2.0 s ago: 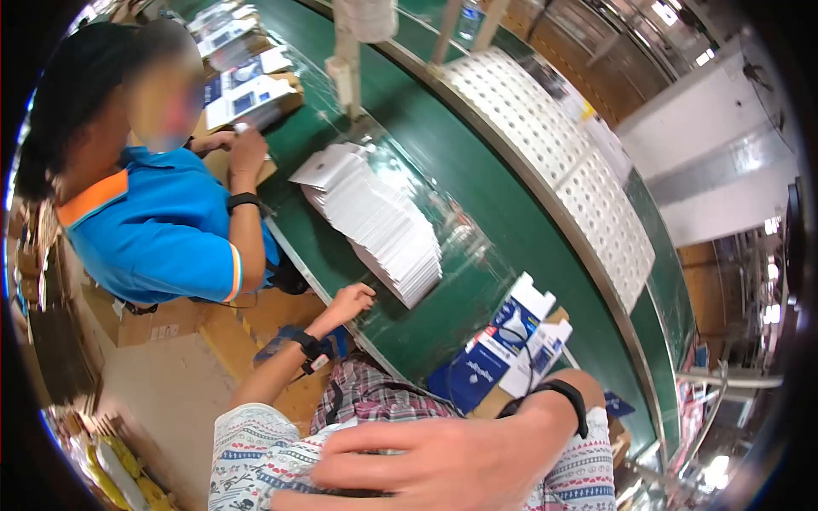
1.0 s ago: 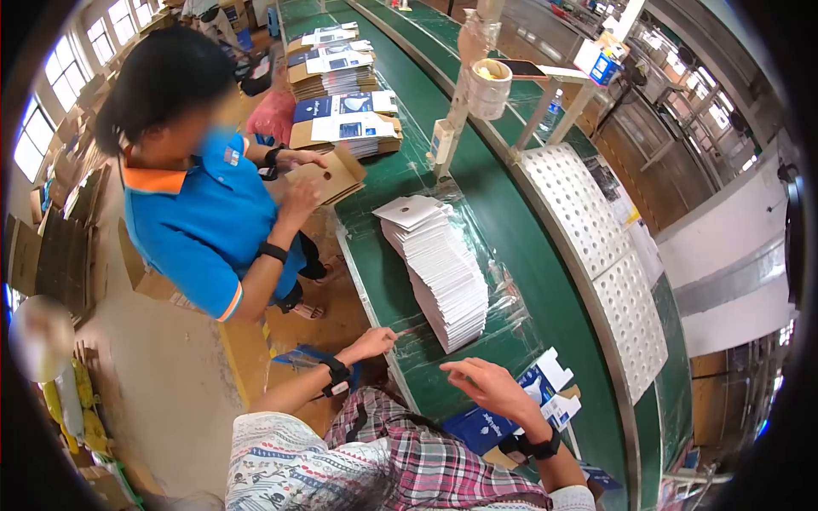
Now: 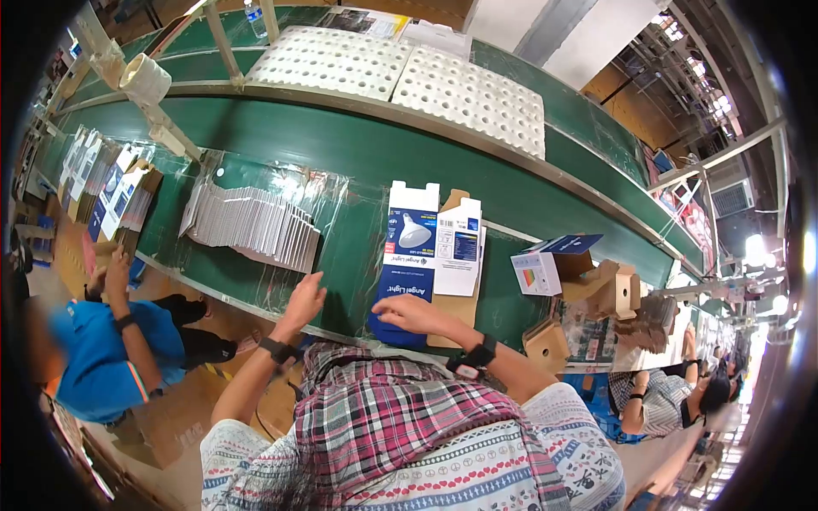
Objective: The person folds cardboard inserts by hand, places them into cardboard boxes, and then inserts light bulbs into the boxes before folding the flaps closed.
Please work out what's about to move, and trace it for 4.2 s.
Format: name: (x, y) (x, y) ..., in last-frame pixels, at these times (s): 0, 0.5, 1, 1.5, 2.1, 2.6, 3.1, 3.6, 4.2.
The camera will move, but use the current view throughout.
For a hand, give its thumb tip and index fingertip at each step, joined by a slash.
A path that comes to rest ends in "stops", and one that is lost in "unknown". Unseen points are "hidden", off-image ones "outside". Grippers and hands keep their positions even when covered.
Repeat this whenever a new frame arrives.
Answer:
bunch of flat cardboard inserts: hidden hidden (307, 241) (336, 253) (409, 322) (458, 340) (462, 344) (494, 307) (587, 296)
open blue and white bulb box: (552, 267) (552, 267) (552, 267) (552, 267) (552, 267) (552, 267) (552, 267) (580, 295) (649, 393)
left hand: (322, 292)/(319, 274) (338, 289)/(320, 258) (311, 254)/(301, 239) (317, 262)/(322, 238) (392, 290)/(399, 282) (461, 304)/(469, 295) (465, 304)/(472, 296) (495, 272)/(497, 259) (603, 268)/(598, 264)
right hand: (382, 319)/(378, 311) (385, 326)/(381, 319) (414, 327)/(410, 319) (424, 292)/(416, 276) (433, 310)/(430, 292) (471, 328)/(465, 317) (524, 347)/(509, 337) (610, 320)/(603, 315) (659, 413)/(653, 411)

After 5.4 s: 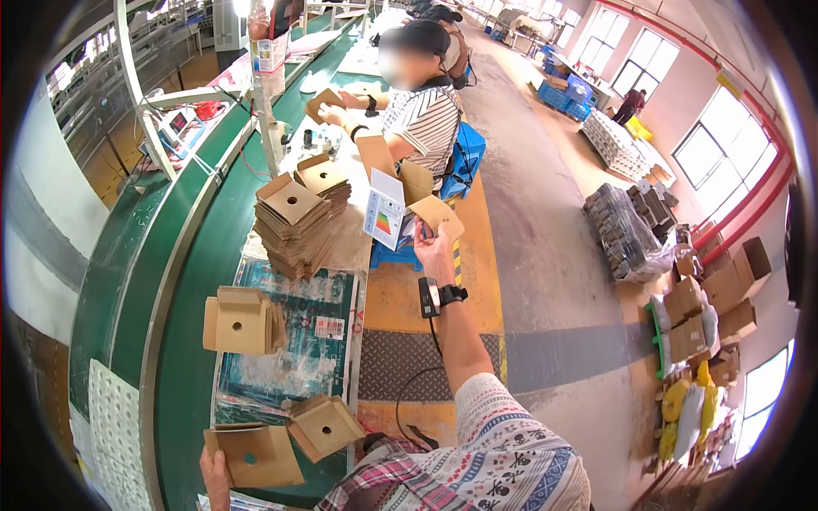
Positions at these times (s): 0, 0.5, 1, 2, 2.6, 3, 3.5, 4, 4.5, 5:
bunch of flat cardboard inserts: (252, 456) (257, 455) (258, 464) (262, 467) (255, 461) (235, 474) (244, 489) (241, 475) (241, 486) (243, 428)
open blue and white bulb box: (403, 204) (376, 224) (355, 236) (357, 237) (357, 227) stops
left hand: (214, 452)/(209, 439) (221, 450)/(221, 438) (222, 459)/(219, 448) (228, 463)/(230, 450) (221, 464)/(214, 447) (209, 488)/(201, 473) (238, 509)/(220, 494) (226, 496)/(219, 487) (216, 493)/(219, 488) (228, 486)/(230, 475)
right hand: (444, 222)/(431, 217) (406, 245)/(391, 236) (362, 270)/(347, 260) (367, 231)/(366, 224) (289, 317)/(278, 311) (252, 446)/(243, 429) (250, 466)/(243, 447) (248, 456)/(244, 443) (248, 476)/(243, 461) (233, 403)/(226, 395)

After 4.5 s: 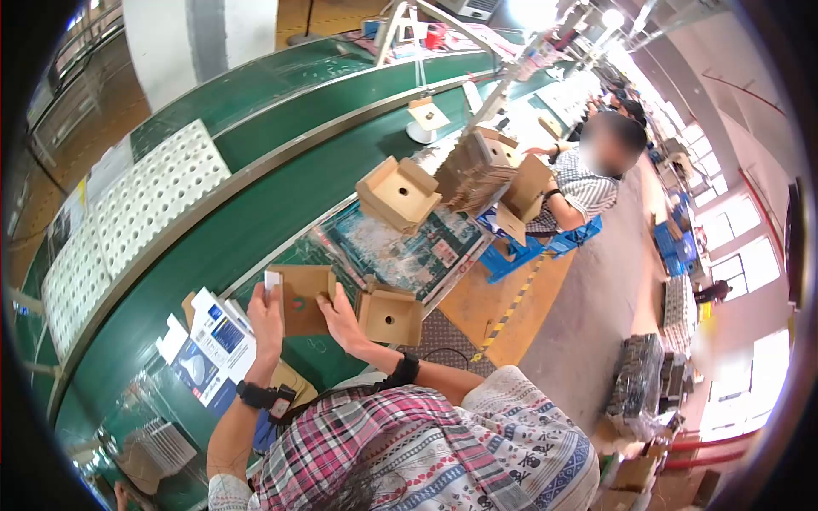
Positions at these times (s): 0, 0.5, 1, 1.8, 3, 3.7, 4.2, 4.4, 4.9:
bunch of flat cardboard inserts: (300, 300) (357, 257) hidden hidden hidden hidden hidden hidden hidden
stack of flat bulb boxes: (224, 358) (224, 358) (239, 370) (240, 368) (229, 380) (249, 371) stops
blue and white bulb box: (217, 353) (217, 353) (232, 366) (233, 366) (219, 389) (223, 385) (201, 404) (216, 418) (238, 422)
left hand: (274, 286)/(278, 286) (288, 291)/(293, 286) (192, 340)/(166, 353) (187, 366)/(173, 384) (273, 397)/(244, 379) (253, 408)/(234, 389) (161, 397)/(161, 370) (188, 402)/(184, 381) (193, 402)/(206, 394)
right hand: (317, 297)/(320, 284) (376, 232)/(372, 223) (415, 168)/(420, 148) (252, 329)/(260, 312) (264, 303)/(262, 300) (234, 351)/(238, 339) (222, 362)/(216, 359) (233, 376)/(224, 374) (267, 382)/(256, 379)

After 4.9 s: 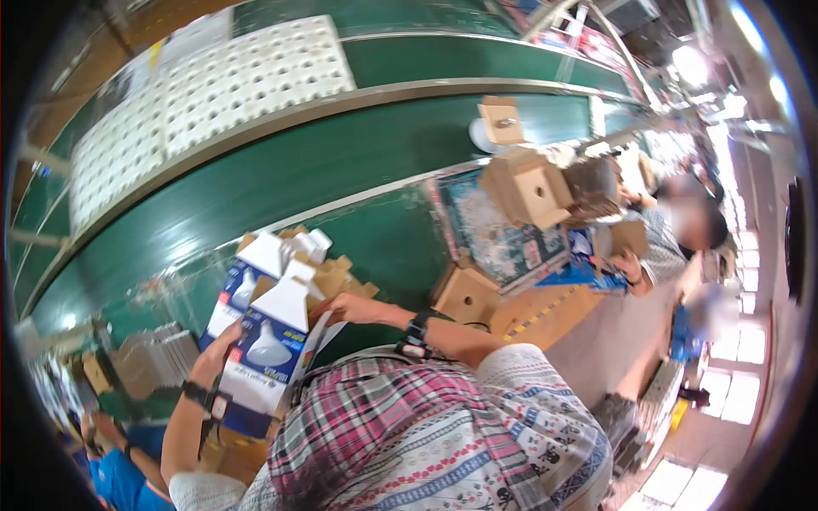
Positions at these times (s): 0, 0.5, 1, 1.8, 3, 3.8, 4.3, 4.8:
blue and white bulb box: (272, 354) (267, 337) (275, 345) (260, 341) (246, 331) (238, 322) (218, 298) (244, 286)
white bulb with cardboard insert: (493, 126) (493, 126) (474, 129) (351, 167) hidden hidden hidden hidden
left hand: (239, 331)/(250, 319) (245, 325)/(232, 294) (265, 334)/(233, 299) (243, 327)/(229, 295) (222, 319)/(223, 292) (220, 312)/(220, 280) (192, 262)/(205, 260) (203, 248)/(215, 245)
right hand: (329, 327)/(316, 319) (313, 293)/(294, 296) (494, 129)/(486, 116) (383, 148)/(381, 145) (264, 272)/(268, 274) (276, 285)/(273, 289) (245, 208)/(245, 203) (249, 206)/(242, 209)

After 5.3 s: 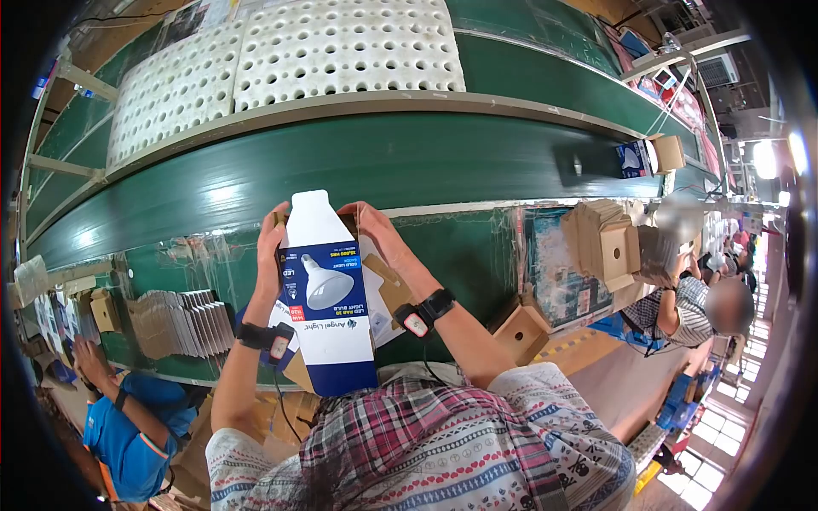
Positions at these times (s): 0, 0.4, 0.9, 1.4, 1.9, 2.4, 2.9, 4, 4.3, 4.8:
blue and white bulb box: (326, 294) (331, 291) (333, 301) (338, 303) (337, 318) (337, 325) (342, 319) (349, 333) (353, 336) (362, 336)
left hand: (279, 225)/(290, 205) (282, 223)/(293, 210) (304, 234)/(306, 221) (318, 238)/(319, 233) (320, 245)/(330, 266) (304, 272)/(322, 272) (305, 284)/(322, 277) (308, 291)/(323, 285) (309, 296)/(326, 287) (315, 309)/(330, 294)
right hand: (359, 211)/(342, 216) (356, 219)/(345, 219) (351, 245)/(338, 236) (346, 225)/(346, 221) (330, 285)/(356, 272) (341, 319)/(336, 278) (341, 332)/(341, 291) (335, 305)/(340, 304) (339, 311)/(347, 307) (354, 327)/(353, 285)

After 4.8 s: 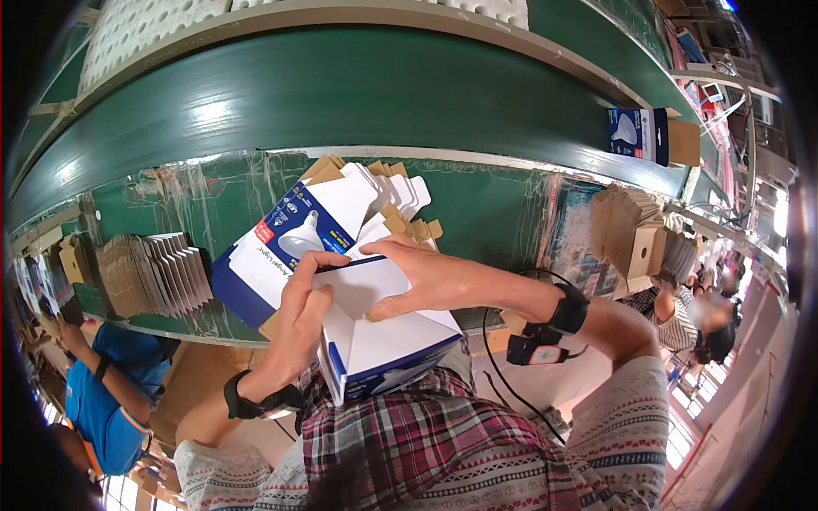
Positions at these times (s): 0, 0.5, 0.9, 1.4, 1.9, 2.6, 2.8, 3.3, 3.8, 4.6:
blue and white bulb box: (383, 327) (388, 329) (386, 329) (376, 328) (374, 329) (347, 291) (340, 296) (337, 302) (300, 317) (293, 270)
white bulb with cardboard insert: hidden hidden hidden hidden hidden hidden hidden hidden (308, 326) (292, 278)
left hand: (323, 291)/(343, 265) (329, 300)/(348, 271) (327, 301)/(348, 269) (326, 305)/(345, 273) (333, 306)/(347, 275) (288, 242)/(291, 210) (324, 363)/(278, 290) (325, 365)/(332, 352) (204, 302)/(181, 272) (247, 326)/(245, 309)
right hand: (374, 314)/(372, 250) (391, 325)/(381, 266) (387, 322)/(383, 264) (375, 332)/(369, 328) (376, 330)/(381, 312) (385, 276)/(396, 223) (368, 267)/(383, 221) (361, 235)/(381, 207) (376, 221)/(354, 240) (338, 260)/(327, 254)

